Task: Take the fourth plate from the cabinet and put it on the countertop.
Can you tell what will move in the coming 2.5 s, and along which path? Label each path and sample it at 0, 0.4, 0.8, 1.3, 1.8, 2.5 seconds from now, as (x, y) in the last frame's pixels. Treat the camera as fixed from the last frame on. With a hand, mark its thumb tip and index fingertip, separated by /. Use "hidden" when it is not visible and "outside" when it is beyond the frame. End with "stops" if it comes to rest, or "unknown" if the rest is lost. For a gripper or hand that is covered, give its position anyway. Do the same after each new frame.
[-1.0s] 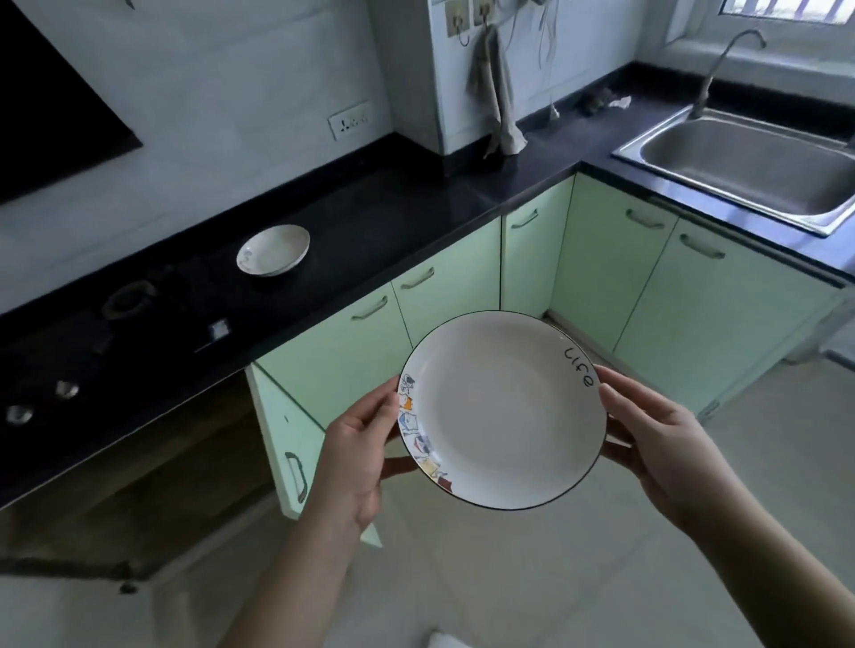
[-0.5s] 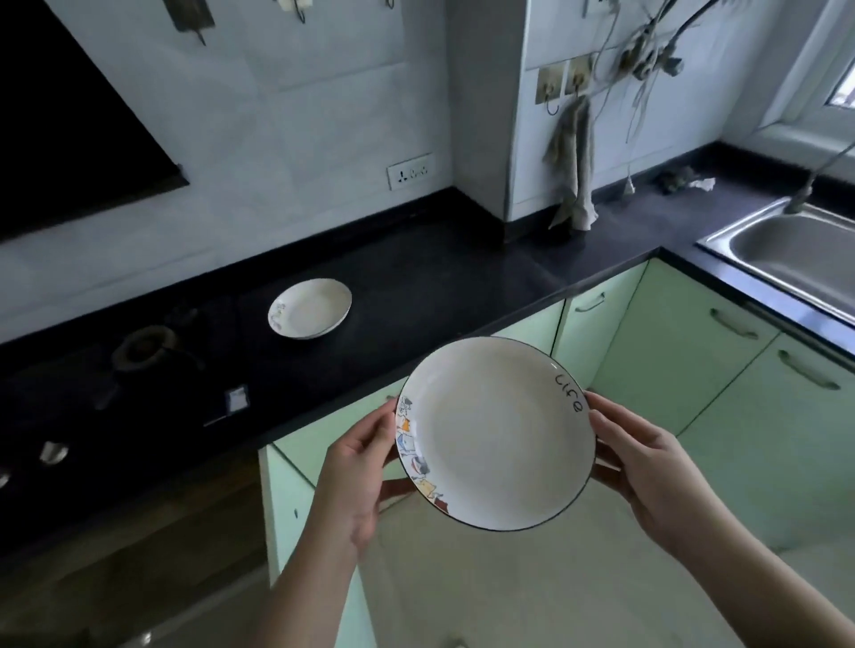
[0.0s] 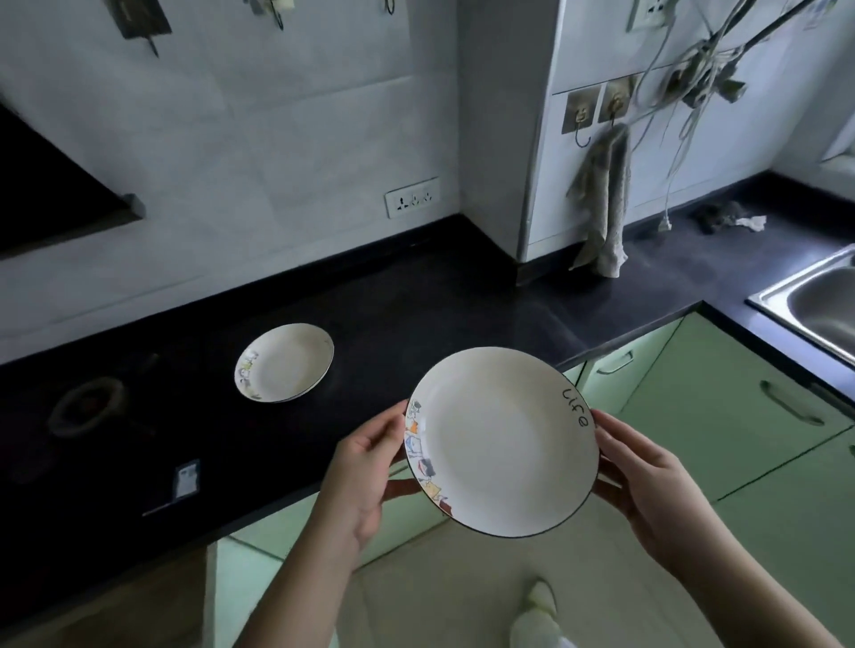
white plate with cartoon rim and 'Life' lettering: (502, 442) (476, 356) (413, 345) (415, 320) (423, 309) (427, 303)
left hand: (402, 417)/(419, 399) (400, 363)/(408, 341) (355, 360)/(356, 341) (372, 322)/(373, 310) (381, 316)/(379, 311) (386, 304)/(385, 302)
right hand: (596, 433)/(576, 412) (537, 333)/(522, 322) (463, 322)/(453, 314) (460, 308)/(451, 301) (460, 294)/(451, 283) (463, 293)/(457, 284)

